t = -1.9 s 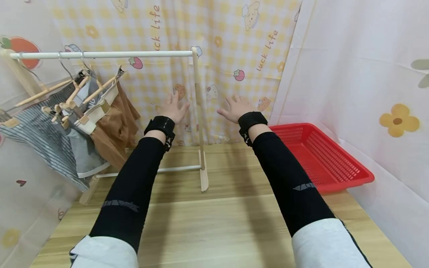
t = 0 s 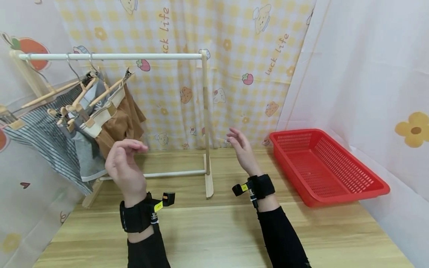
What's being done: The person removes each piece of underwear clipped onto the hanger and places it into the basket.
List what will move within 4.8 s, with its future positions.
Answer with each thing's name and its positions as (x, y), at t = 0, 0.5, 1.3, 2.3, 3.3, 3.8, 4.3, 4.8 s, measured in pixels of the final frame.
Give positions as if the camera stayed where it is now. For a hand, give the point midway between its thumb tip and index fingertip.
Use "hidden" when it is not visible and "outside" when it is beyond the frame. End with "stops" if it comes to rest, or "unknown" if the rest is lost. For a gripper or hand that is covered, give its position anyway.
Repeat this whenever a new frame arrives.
brown boxer briefs with beige waistband: (121, 123) (121, 123) (121, 123) (121, 123) (126, 127) (132, 129) (134, 125) (135, 121)
wooden clip hanger with metal hook: (107, 92) (107, 92) (107, 92) (107, 92) (111, 92) (114, 91) (116, 85) (117, 83)
left hand: (126, 146) (108, 158) (79, 166) (77, 122) (85, 99) (93, 97) (97, 96) (97, 96)
right hand: (228, 133) (197, 135) (200, 136) stops

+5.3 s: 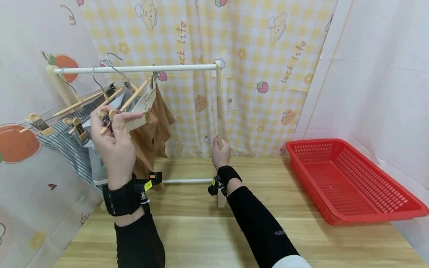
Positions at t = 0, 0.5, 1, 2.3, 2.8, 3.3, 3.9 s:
brown boxer briefs with beige waistband: (150, 132) (160, 156) (161, 176) (221, 190) (219, 190) (223, 190) (229, 192)
wooden clip hanger with metal hook: (136, 95) (147, 117) (154, 141) (220, 153) (217, 155) (220, 155) (226, 155)
left hand: (113, 112) (119, 137) (118, 166) (171, 152) (169, 152) (172, 151) (173, 147)
right hand: (214, 144) (214, 144) (228, 149) (274, 145) (274, 151) (280, 151) (290, 153)

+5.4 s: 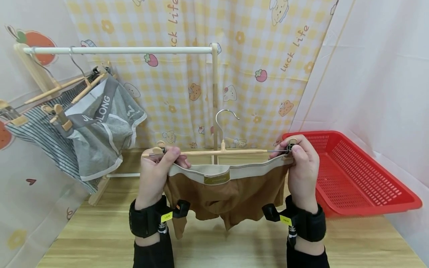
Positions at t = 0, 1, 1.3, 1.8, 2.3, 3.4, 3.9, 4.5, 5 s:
left hand: (178, 154) (178, 157) (174, 148) (172, 149) (185, 151) (183, 156) (182, 156) (180, 159) (167, 161)
right hand: (287, 146) (277, 153) (279, 152) (281, 155) (282, 155) (284, 151) (284, 146) (279, 145) (284, 152)

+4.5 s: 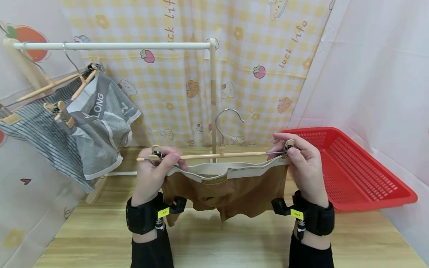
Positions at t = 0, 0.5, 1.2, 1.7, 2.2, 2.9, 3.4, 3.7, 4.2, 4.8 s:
brown boxer briefs with beige waistband: (223, 190) (225, 190) (222, 193) (223, 192) (223, 192) (222, 199) (203, 216) stops
left hand: (178, 157) (165, 160) (164, 155) stops
right hand: (278, 142) (283, 149) (281, 153) (283, 152) (284, 151) (284, 152) (285, 154) (285, 153) (287, 145) (292, 147)

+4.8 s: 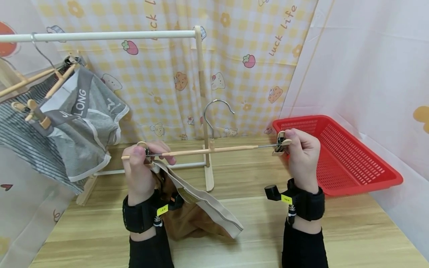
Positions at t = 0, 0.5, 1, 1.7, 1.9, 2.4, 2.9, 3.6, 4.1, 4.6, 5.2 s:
wooden clip hanger with metal hook: (212, 150) (212, 148) (212, 149) (213, 150) (216, 154) (217, 154) (218, 154) (222, 152) stops
left hand: (154, 151) (154, 149) (152, 150) (152, 152) (155, 152) (158, 152) (159, 151) (164, 152) stops
right hand: (284, 139) (286, 138) (287, 137) (282, 137) (283, 146) (267, 152) (267, 155) (268, 151) stops

